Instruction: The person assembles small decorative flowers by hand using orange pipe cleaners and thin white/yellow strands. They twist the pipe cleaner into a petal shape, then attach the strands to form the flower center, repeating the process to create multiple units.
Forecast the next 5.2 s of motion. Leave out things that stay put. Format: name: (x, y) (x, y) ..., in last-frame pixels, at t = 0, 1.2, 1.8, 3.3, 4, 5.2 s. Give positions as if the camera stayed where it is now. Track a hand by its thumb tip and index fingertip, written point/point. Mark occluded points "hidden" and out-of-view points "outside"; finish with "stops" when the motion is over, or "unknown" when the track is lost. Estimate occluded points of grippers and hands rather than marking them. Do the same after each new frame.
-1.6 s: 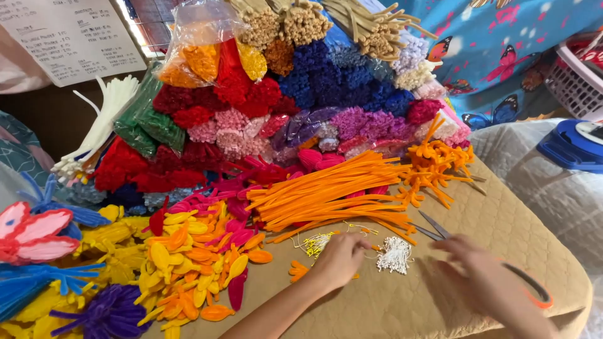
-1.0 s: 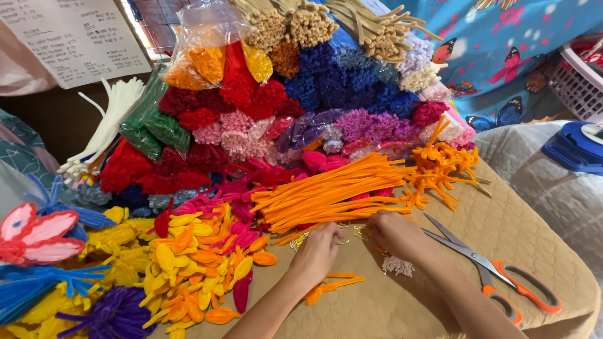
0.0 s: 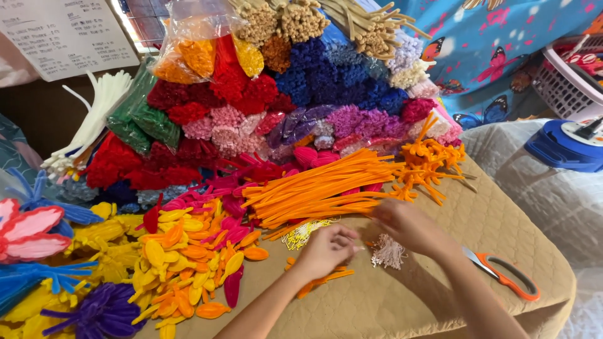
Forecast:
small bunch of white stamen strands: hidden hidden hidden (359, 220) (351, 216) (312, 194)
left hand: (359, 251)/(357, 241) outside/(395, 330) (348, 253)/(368, 245) (363, 224)/(364, 225) (354, 215)/(352, 216) (311, 196)/(316, 190)
right hand: (374, 221)/(373, 220) (320, 234)/(322, 236) (458, 272)/(445, 269) (363, 227)/(369, 231) (361, 228)/(360, 227) (316, 206)/(320, 215)

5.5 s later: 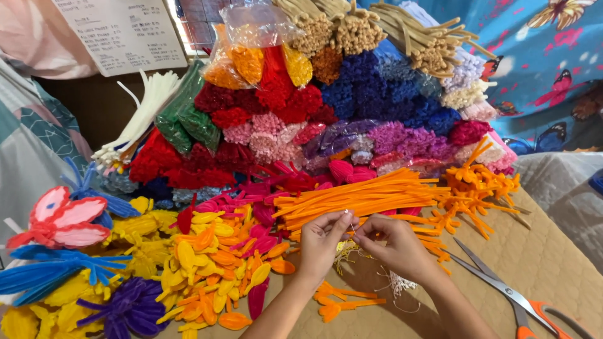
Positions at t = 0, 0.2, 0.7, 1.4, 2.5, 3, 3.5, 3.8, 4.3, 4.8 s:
small bunch of white stamen strands: (350, 219) (351, 221) (347, 219) (366, 236) (364, 239) (345, 226) (342, 220) (346, 222) (355, 220) (349, 220)
left hand: (348, 217)/(354, 214) (349, 218)/(355, 215) (352, 220)/(352, 219) (367, 240)/(365, 234) (367, 240)/(368, 238) (348, 217)/(349, 218) (347, 219)/(348, 216) (346, 219)/(348, 217) (361, 223)/(356, 218) (354, 223)/(355, 224)
right hand: (354, 237)/(357, 244) (353, 240)/(359, 247) (357, 246)/(358, 240) (365, 227)/(364, 235) (364, 230)/(365, 237) (357, 236)/(350, 234) (352, 235)/(346, 236) (353, 233)/(347, 232) (355, 229)/(353, 228) (355, 230)/(355, 227)

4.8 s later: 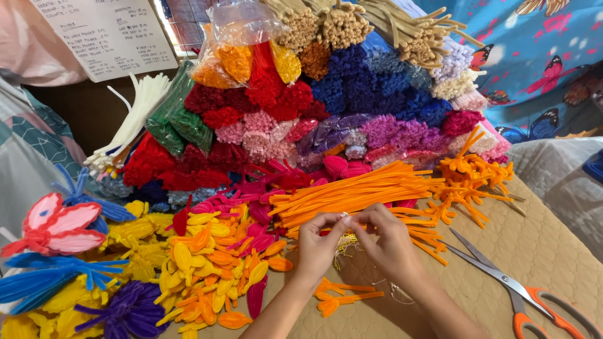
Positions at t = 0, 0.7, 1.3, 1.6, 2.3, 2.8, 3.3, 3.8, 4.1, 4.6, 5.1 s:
small bunch of white stamen strands: (344, 216) (337, 215) (354, 220) (338, 242) (340, 238) (341, 241) (326, 239) hidden hidden hidden hidden
orange pipe cleaner petal piece: (330, 285) (330, 285) (327, 283) (330, 248) (334, 241) (334, 246) (325, 239) (285, 218) (303, 232) (328, 251) (322, 245)
orange pipe cleaner petal piece: (332, 304) (332, 304) (332, 304) (332, 304) (332, 304) (332, 304) (332, 304) (330, 305) (328, 275) (333, 261) (332, 258)
left hand: (349, 219)/(350, 219) (341, 218)/(339, 220) (332, 285)/(315, 269) (333, 252)/(328, 238) (338, 244)/(337, 233) (340, 247)/(337, 244) (328, 242)/(318, 232) (290, 217)/(280, 206) (318, 236)/(306, 218) (337, 256)/(332, 237) (333, 244)/(324, 229)
right hand: (349, 225)/(350, 223) (349, 222)/(351, 217) (365, 220)/(363, 216) (352, 249)/(347, 246) (347, 244)/(346, 242) (348, 248)/(346, 248) (360, 239)/(355, 228) (351, 305)/(354, 296) (341, 272)/(345, 272) (349, 260)/(355, 256) (351, 255)/(345, 253)

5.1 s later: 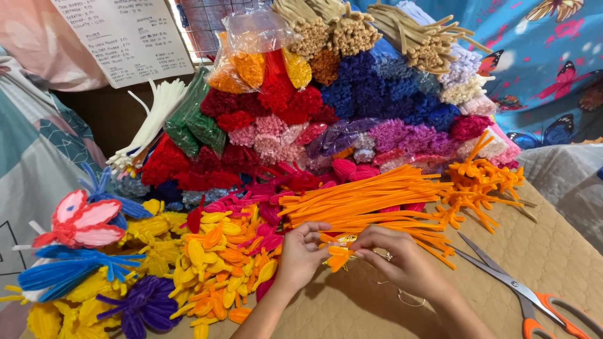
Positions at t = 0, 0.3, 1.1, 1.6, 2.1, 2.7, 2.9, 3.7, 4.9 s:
orange pipe cleaner petal piece: (329, 239) (333, 241) (336, 244) (343, 245) (338, 246) (341, 251) (340, 249) (342, 252) (348, 269)
orange pipe cleaner petal piece: (338, 257) (338, 254) (343, 255) (348, 256) (346, 251) (346, 255) (345, 252) (347, 255) (356, 275)
left hand: (339, 244)/(331, 229) (339, 252)/(335, 234) (346, 252)/(338, 235) (345, 249)/(349, 232) (349, 251)/(344, 234) (349, 260)/(346, 240) (349, 259)/(344, 238) (356, 261)/(351, 242) (359, 278)/(357, 276)
right hand: (357, 254)/(351, 252) (350, 250)/(352, 249) (354, 250)/(358, 250) (360, 253)/(363, 257) (359, 253)/(357, 253) (358, 260)/(350, 258) (350, 267)/(351, 259) (355, 261)/(362, 259) (383, 250)/(389, 247)

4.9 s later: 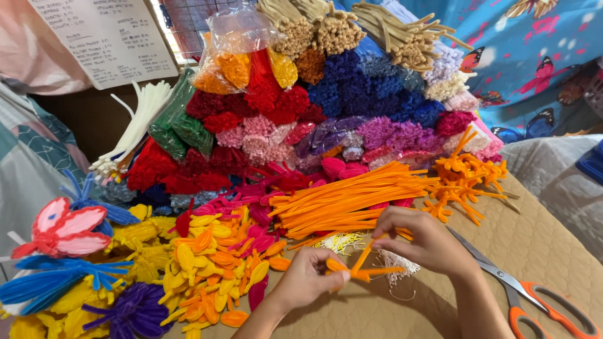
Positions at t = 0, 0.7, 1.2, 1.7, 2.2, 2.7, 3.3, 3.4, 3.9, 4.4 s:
orange pipe cleaner petal piece: (339, 266) (346, 275) (329, 257) (312, 244) (312, 254) (332, 265) (329, 266) (345, 281) (324, 268) (331, 292)
orange pipe cleaner petal piece: (347, 272) (351, 272) (333, 258) (314, 249) (316, 256) (336, 266) (333, 269) (349, 282) (326, 272) (334, 295)
left hand: (351, 275)/(348, 273) (347, 275)/(337, 284) (336, 259)/(333, 255) (324, 246)/(326, 241) (328, 259)/(329, 256) (340, 269)/(339, 262) (349, 267)/(350, 260) (355, 275)/(350, 279) (343, 261)/(340, 265) (354, 293)/(355, 288)
right hand: (373, 246)/(378, 243) (347, 241)/(345, 238) (364, 249)/(354, 246) (349, 260)/(349, 257) (344, 262)/(344, 267) (355, 250)/(355, 252) (359, 274)/(357, 267) (359, 263)/(364, 261) (359, 271)/(361, 267) (360, 274)/(356, 282)

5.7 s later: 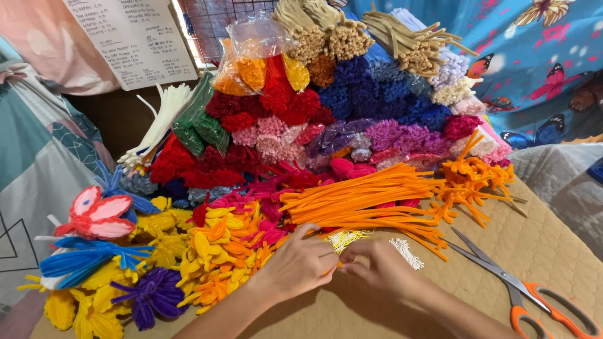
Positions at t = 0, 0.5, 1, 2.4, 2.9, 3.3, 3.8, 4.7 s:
small bunch of white stamen strands: hidden hidden hidden (351, 230) (343, 228) (337, 226) (334, 227) (352, 229)
orange pipe cleaner petal piece: (336, 266) (336, 203) (343, 218) (346, 227) (338, 219) (333, 220) (331, 218) (349, 221)
orange pipe cleaner petal piece: (339, 266) (335, 210) (340, 229) (350, 241) (344, 234) (340, 233) (335, 233) (354, 237)
left hand: (334, 262)/(326, 266) (346, 221)/(345, 212) (333, 225)/(333, 215) (343, 236)/(343, 230) (337, 231)/(335, 225) (330, 226)/(326, 225) (330, 226)/(332, 222) (329, 224)/(338, 229)
right hand: (340, 268)/(344, 267) (335, 228)/(334, 224) (348, 227)/(351, 230) (360, 225)/(355, 228) (369, 213)/(367, 216) (351, 225)/(353, 239) (353, 223)/(345, 208) (351, 230)/(351, 225)

